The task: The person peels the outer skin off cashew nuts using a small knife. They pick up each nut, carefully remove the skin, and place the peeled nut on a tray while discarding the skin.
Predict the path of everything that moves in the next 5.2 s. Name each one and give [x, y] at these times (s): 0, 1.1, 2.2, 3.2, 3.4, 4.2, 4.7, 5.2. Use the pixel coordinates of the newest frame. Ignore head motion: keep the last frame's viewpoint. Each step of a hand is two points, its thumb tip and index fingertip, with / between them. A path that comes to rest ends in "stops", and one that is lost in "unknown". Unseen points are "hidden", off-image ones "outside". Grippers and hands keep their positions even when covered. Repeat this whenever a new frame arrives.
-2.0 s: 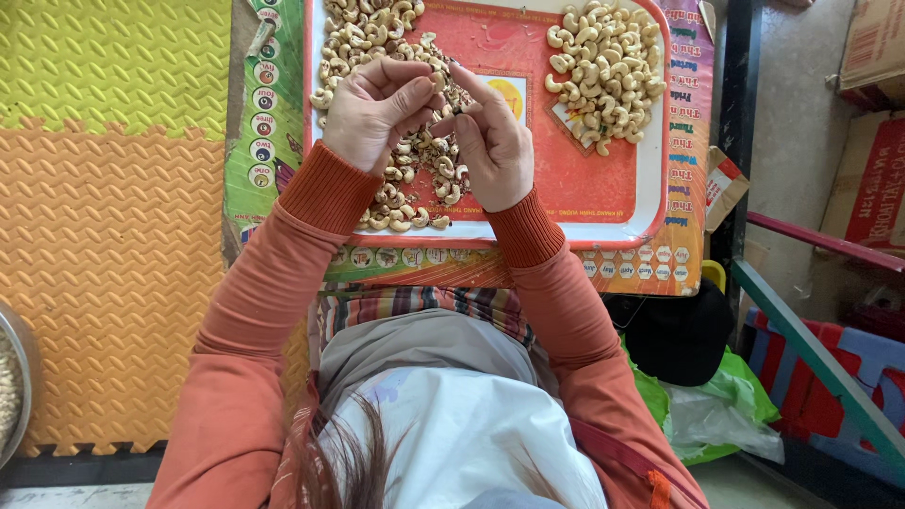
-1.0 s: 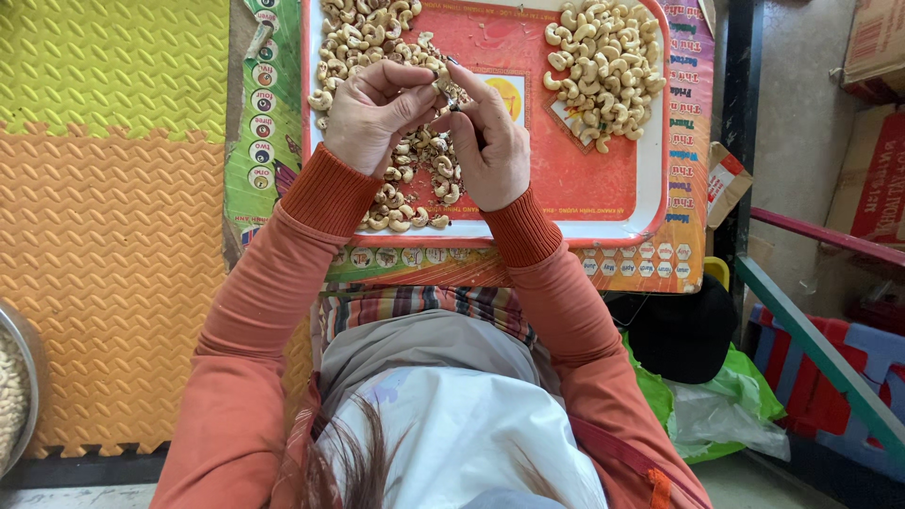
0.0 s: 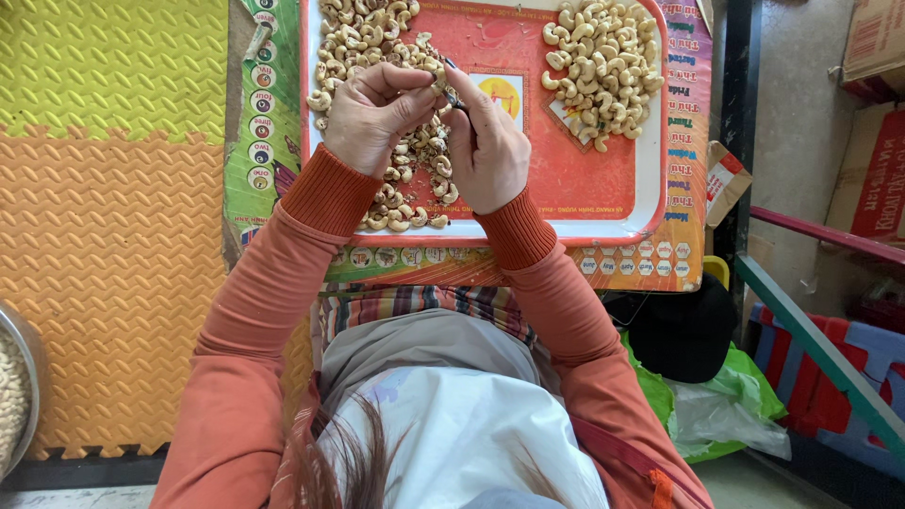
small dark-handled knife: [464, 112] [462, 110] [471, 123] [471, 121] [480, 123] [466, 114] [471, 128] [470, 128]
left hand: [429, 94]/[426, 79] [434, 95]/[427, 85] [435, 94]/[430, 77] [425, 93]/[424, 63] [444, 104]/[440, 78] [428, 98]/[437, 81] stops
right hand: [457, 111]/[452, 73] [467, 107]/[452, 76] [458, 110]/[451, 70] [457, 111]/[458, 71] [458, 107]/[480, 59] [464, 111]/[457, 74] [459, 114]/[456, 80] [457, 115]/[456, 85]

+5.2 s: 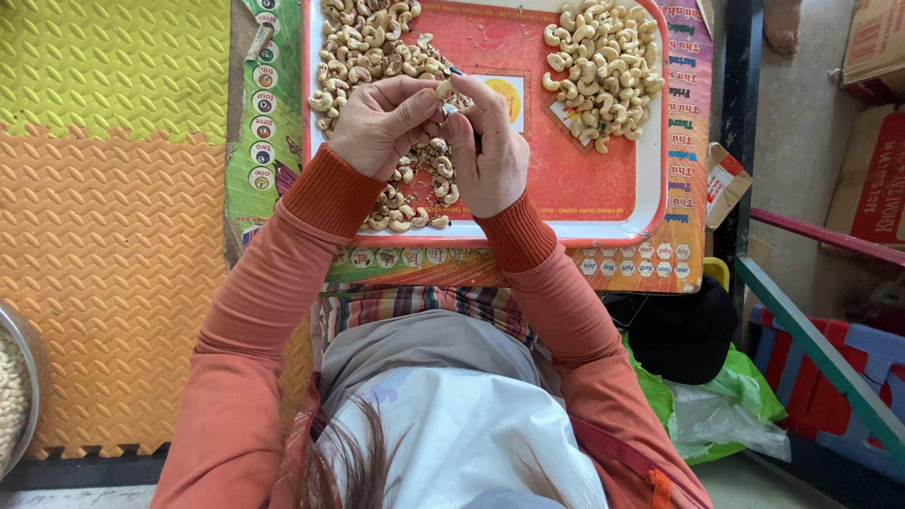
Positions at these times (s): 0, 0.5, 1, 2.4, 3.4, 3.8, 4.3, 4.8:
cashew nut: [445, 88] [450, 88] [450, 96] [448, 89] [450, 89] [448, 89] [451, 88] [458, 101]
left hand: [430, 97]/[440, 90] [434, 98]/[447, 88] [440, 102]/[449, 93] [434, 97]/[446, 91] [441, 104]/[449, 81] stops
right hand: [460, 115]/[459, 86] [465, 112]/[462, 80] [468, 108]/[461, 83] [461, 112]/[459, 78] [462, 110]/[464, 77] [462, 110]/[459, 73] [460, 105]/[467, 69] [462, 107]/[459, 87]

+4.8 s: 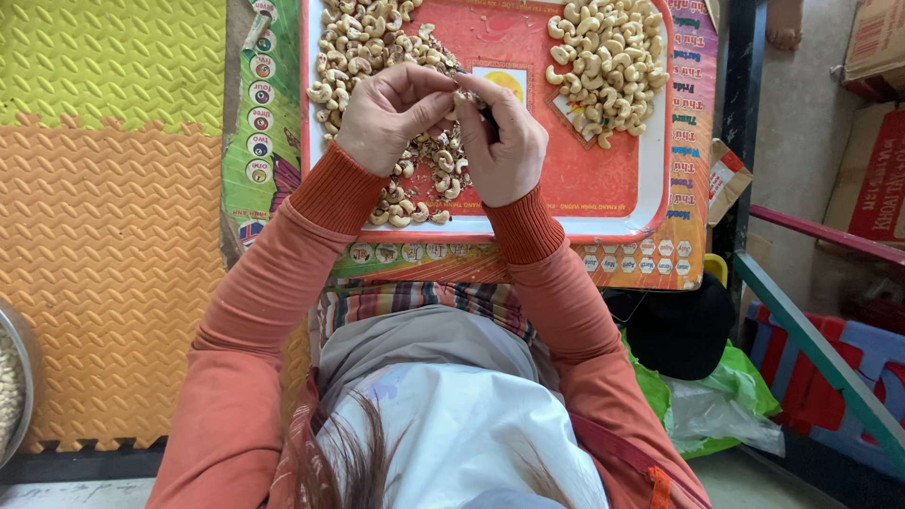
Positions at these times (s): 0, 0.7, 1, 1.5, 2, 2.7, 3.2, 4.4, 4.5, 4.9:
small dark-handled knife: [488, 119] [658, 75] [563, 63] [515, 85] [509, 90] [509, 89] [472, 110] [481, 123] [480, 123] [476, 117]
left hand: [449, 99]/[452, 88] [422, 65]/[421, 66] [448, 111]/[441, 100] [453, 113]/[440, 108] [465, 117]/[459, 108] [433, 80]/[441, 73] [427, 73]/[420, 63] [436, 89]/[443, 71] stops
right hand: [466, 100]/[463, 79] [649, 63]/[660, 39] [557, 58]/[556, 35] [509, 74]/[505, 47] [496, 87]/[496, 50] [502, 87]/[507, 50] [462, 106]/[454, 66] [460, 103]/[461, 77] stops

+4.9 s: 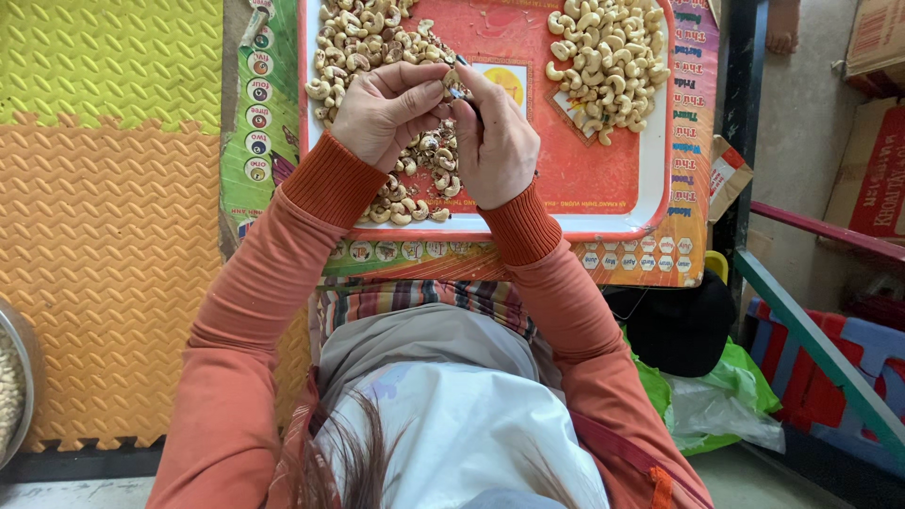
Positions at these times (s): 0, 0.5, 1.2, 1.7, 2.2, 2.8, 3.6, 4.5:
small dark-handled knife: [475, 116] [480, 114] [474, 111] [478, 119] [480, 120] [479, 122] [488, 120] [494, 117]
left hand: [436, 88]/[445, 73] [444, 97]/[443, 77] [457, 100]/[452, 72] [445, 99]/[451, 66] [447, 102]/[449, 68] [445, 103]/[448, 70] [449, 105]/[452, 75] [440, 90]/[437, 85]

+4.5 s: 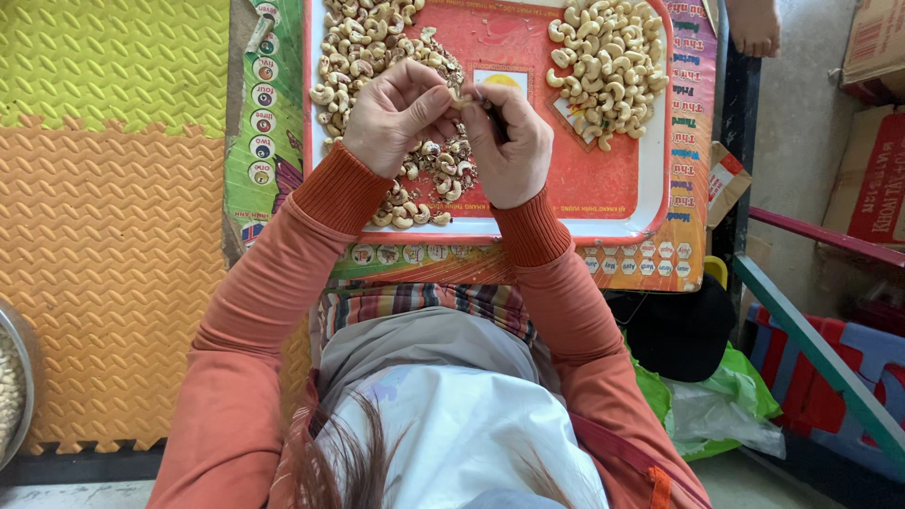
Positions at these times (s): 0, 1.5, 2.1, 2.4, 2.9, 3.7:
small dark-handled knife: [496, 122] [535, 90] [482, 115] [485, 123] [484, 125] [480, 119]
left hand: [444, 95]/[440, 90] [457, 142]/[454, 136] [446, 91]/[443, 69] [451, 100]/[445, 69] [452, 102]/[448, 75] [451, 105]/[449, 79]
right hand: [470, 102]/[466, 93] [516, 79]/[520, 57] [474, 102]/[466, 75] stops

